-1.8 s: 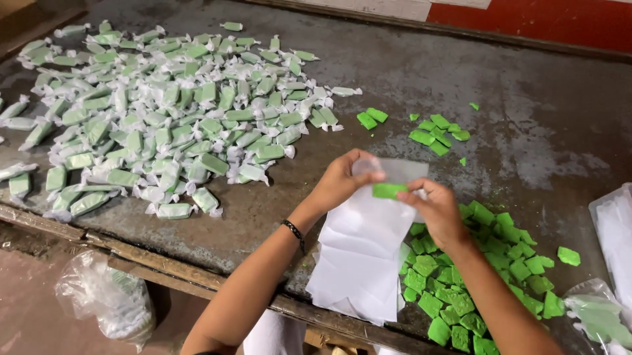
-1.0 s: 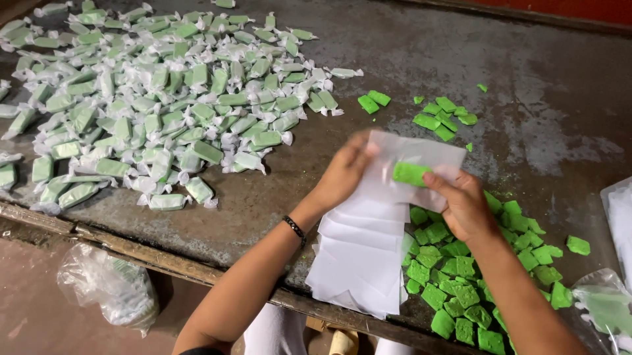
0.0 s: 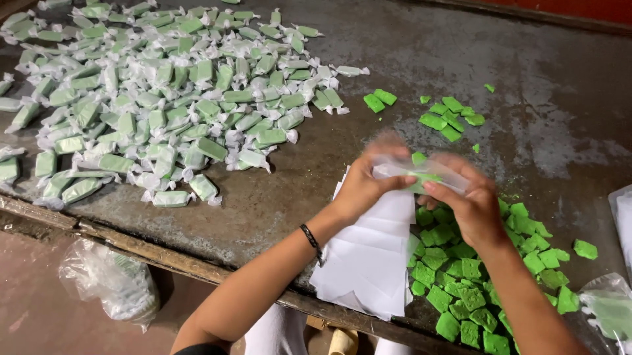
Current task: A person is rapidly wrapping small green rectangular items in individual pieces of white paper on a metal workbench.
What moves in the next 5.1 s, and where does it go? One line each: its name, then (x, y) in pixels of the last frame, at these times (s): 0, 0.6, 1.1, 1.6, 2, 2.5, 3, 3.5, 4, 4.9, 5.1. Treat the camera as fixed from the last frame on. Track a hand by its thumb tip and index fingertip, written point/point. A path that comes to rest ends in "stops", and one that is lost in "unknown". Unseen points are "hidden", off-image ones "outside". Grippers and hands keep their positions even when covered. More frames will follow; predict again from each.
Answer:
green rectangular candy: (423, 181) (424, 179) (434, 187) (437, 190) (433, 174) hidden hidden hidden hidden hidden hidden
white paper wrapper: (421, 175) (419, 179) (432, 186) (436, 190) (433, 174) hidden hidden hidden hidden hidden hidden
green rectangular candy: (373, 103) (373, 103) (373, 103) (373, 103) (373, 103) (372, 101) (418, 175) (416, 181) (387, 165) (374, 142) (397, 164)
white paper wrapper: hidden hidden hidden hidden hidden hidden (380, 157) (414, 171) (396, 156) (392, 138) (413, 167)
white paper wrapper: hidden hidden hidden hidden hidden hidden hidden hidden (388, 202) (433, 193) (410, 183)
left hand: (414, 182)/(395, 141) (414, 191)/(418, 163) (418, 193)/(405, 199) (419, 185)/(404, 198) (413, 182)/(410, 185) (353, 175)/(347, 167) (358, 153)/(352, 148) (407, 179)/(400, 159) (377, 154)/(369, 135) (362, 144)/(359, 140) (385, 160)/(378, 148)
right hand: (427, 188)/(444, 161) (450, 174)/(448, 173) (453, 173)/(461, 178) (457, 172)/(476, 175) (455, 172)/(463, 171) (371, 109)/(381, 100) (430, 171)/(432, 156) (425, 182)/(445, 167) (402, 210)/(408, 179) (448, 183)/(445, 189) (441, 181)/(437, 177)

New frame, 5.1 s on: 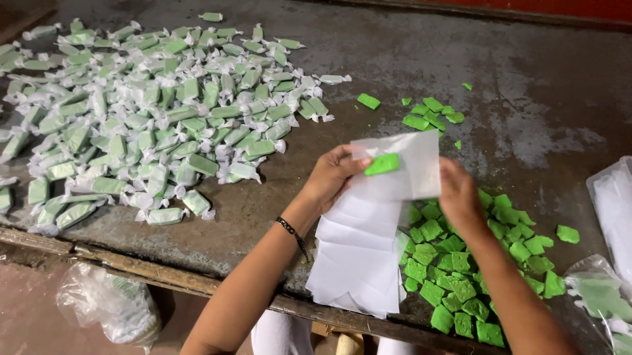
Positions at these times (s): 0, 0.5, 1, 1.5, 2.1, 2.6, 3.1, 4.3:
green rectangular candy: (381, 164) (394, 182) (400, 184) (396, 186) (405, 187) (407, 183) hidden hidden
white paper wrapper: (398, 166) (406, 182) (410, 185) (406, 183) (409, 188) (411, 184) hidden hidden
green rectangular candy: (416, 122) (416, 122) (416, 122) (416, 122) (416, 122) (416, 122) (416, 122) (426, 170)
white paper wrapper: (392, 181) (340, 162) (340, 162) (340, 162) (340, 162) (340, 162) (340, 162) (363, 160)
left hand: (370, 161)/(364, 151) (385, 174)/(381, 165) (390, 178)/(388, 171) (396, 184)/(387, 178) (402, 199)/(401, 185) (397, 182)/(396, 194) (341, 132)/(346, 121) (336, 158)/(332, 159)
right hand: (424, 177)/(421, 173) (407, 183)/(410, 178) (413, 188)/(416, 180) (420, 185)/(409, 169) (425, 191)/(423, 181) (439, 180)/(442, 181) (439, 166)/(430, 174) (440, 178)/(443, 161)

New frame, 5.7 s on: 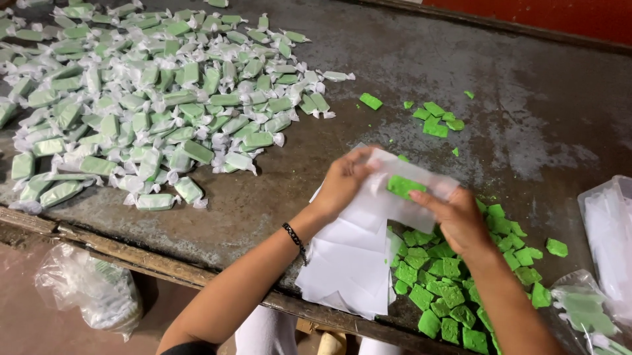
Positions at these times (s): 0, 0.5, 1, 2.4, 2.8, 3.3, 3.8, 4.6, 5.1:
green rectangular candy: (406, 187) (403, 194) (401, 187) (418, 188) (421, 201) (427, 188) (266, 49) hidden hidden
white paper wrapper: (408, 190) (409, 191) (403, 182) (417, 188) (423, 201) (423, 189) (266, 49) hidden hidden
white paper wrapper: hidden (352, 158) (352, 158) (352, 158) (352, 158) (352, 158) (352, 158) (393, 162) (408, 175)
left hand: (380, 173)/(382, 150) (401, 195)/(390, 189) (395, 185)/(385, 162) (400, 192)/(400, 187) (406, 212)/(404, 210) (389, 166)/(403, 195) (302, 110)/(340, 97) (398, 174)/(402, 167) (402, 183)/(394, 154)
right hand: (410, 196)/(416, 188) (417, 196)/(409, 180) (411, 204)/(428, 192) (440, 183)/(440, 183) (432, 188)/(441, 189) (458, 174)/(459, 171) (479, 161)/(466, 152) (416, 190)/(426, 166) (410, 191)/(421, 177)

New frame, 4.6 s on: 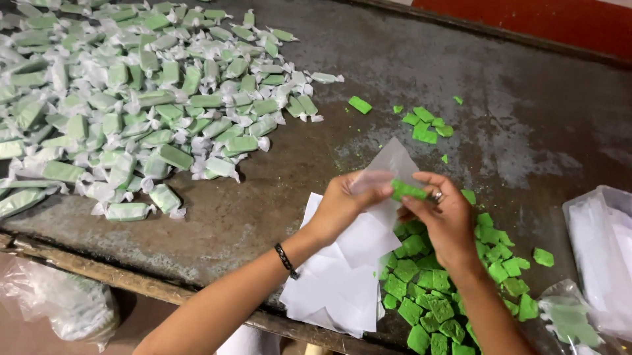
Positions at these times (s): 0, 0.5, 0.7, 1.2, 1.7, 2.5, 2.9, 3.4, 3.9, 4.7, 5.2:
green rectangular candy: (408, 191) (406, 197) (400, 199) (412, 199) (397, 206) (401, 199) (406, 218) hidden hidden hidden hidden
white paper wrapper: (388, 177) (404, 191) (401, 197) (415, 200) (399, 199) (402, 203) (405, 221) hidden hidden hidden hidden
green rectangular candy: (359, 105) (359, 105) (359, 105) (359, 105) (359, 105) (359, 105) (359, 105) (359, 102) (413, 168) (414, 177) (395, 193)
white paper wrapper: hidden hidden hidden hidden hidden hidden hidden hidden hidden (354, 156) (387, 182)
left hand: (391, 184)/(394, 177) (395, 194)/(386, 163) (393, 199)/(388, 175) (378, 200)/(398, 168) (393, 203)/(384, 164) (388, 192)/(386, 206) (407, 237)/(395, 227) (349, 197)/(340, 187) (337, 175)/(340, 178) (347, 162)/(343, 159) (381, 180)/(367, 161)
right hand: (409, 200)/(418, 175) (403, 202)/(414, 186) (407, 208)/(413, 198) (421, 199)/(423, 191) (411, 212)/(418, 188) (427, 197)/(428, 197) (414, 203)/(418, 205) (368, 115)/(371, 97) (428, 169)/(422, 160) (424, 185)/(423, 179) (400, 193)/(399, 182)

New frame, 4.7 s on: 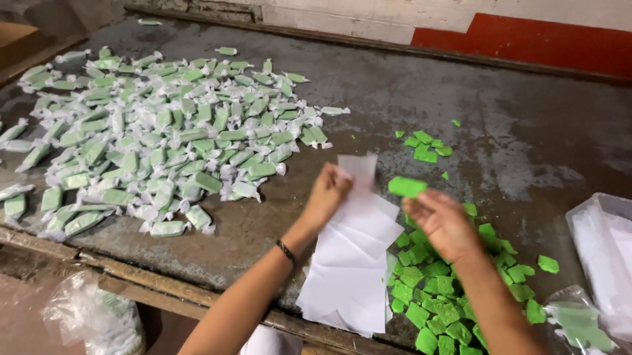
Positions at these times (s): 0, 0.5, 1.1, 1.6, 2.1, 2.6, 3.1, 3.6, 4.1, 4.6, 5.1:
green rectangular candy: (407, 186) (389, 199) (408, 197) (386, 204) (396, 209) (398, 200) (392, 185) hidden hidden hidden hidden
white paper wrapper: (357, 174) (388, 195) (409, 195) (395, 198) (396, 210) (398, 200) (400, 186) hidden hidden hidden hidden
small green candy piece: hidden (444, 149) (444, 149) (444, 149) (444, 149) (444, 149) (444, 149) (440, 166) (437, 182) hidden hidden
green rectangular candy: (426, 155) (426, 155) (426, 155) (426, 155) (426, 155) (426, 155) (426, 155) (426, 155) (426, 155) (426, 155) (429, 168)
white paper wrapper: hidden hidden hidden hidden hidden hidden hidden (364, 195) (351, 167) (362, 176) (363, 180)
left hand: (351, 179)/(348, 176) (381, 192)/(369, 177) (360, 195)/(366, 159) (383, 199)/(376, 196) (390, 219)/(392, 208) (383, 203)/(386, 200) (376, 195)/(384, 185) (340, 193)/(338, 192) (342, 180)/(352, 169) (346, 168)/(354, 170) (346, 172)/(354, 175)
right hand: (423, 197)/(422, 192) (400, 204)/(400, 196) (420, 199)/(423, 197) (406, 205)/(403, 179) (410, 207)/(408, 201) (417, 198)/(421, 199) (412, 190)/(406, 197) (439, 166)/(446, 163) (449, 189)/(454, 171) (487, 164)/(486, 158) (432, 175)/(434, 166)

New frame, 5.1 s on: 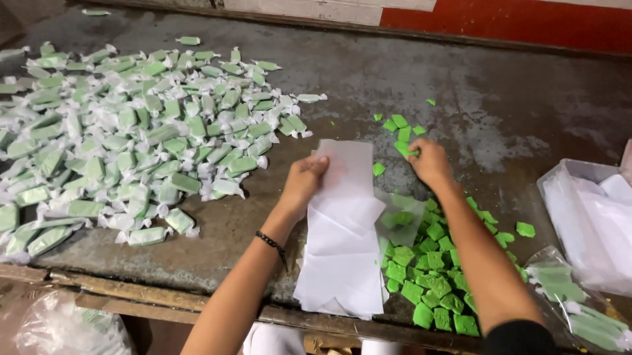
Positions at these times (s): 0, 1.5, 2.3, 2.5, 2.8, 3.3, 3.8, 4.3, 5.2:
green rectangular candy: (406, 150) (391, 199) (392, 202) (388, 198) (393, 196) (314, 84) hidden hidden hidden
white paper wrapper: (345, 168) (398, 187) (393, 201) (388, 197) (393, 196) (314, 85) hidden hidden hidden
white paper wrapper: (401, 219) (401, 219) (401, 219) (401, 219) (401, 219) (385, 220) (358, 175) (328, 167) (410, 195)
green rectangular candy: hidden hidden hidden hidden hidden hidden hidden (411, 149) (386, 197)
left hand: (327, 161)/(335, 164) (388, 209)/(384, 203) (383, 213)/(384, 198) (382, 205)/(381, 192) (380, 197)/(374, 206) (339, 163)/(339, 155) (339, 178)/(334, 175) (345, 171)/(344, 172) (378, 188)/(373, 188)
right hand: (409, 156)/(411, 148) (398, 199)/(397, 192) (405, 203)/(401, 194) (404, 196)/(403, 191) (412, 187)/(414, 188) (390, 213)/(390, 204) (414, 137)/(416, 129) (418, 155)/(416, 147) (399, 203)/(401, 194)

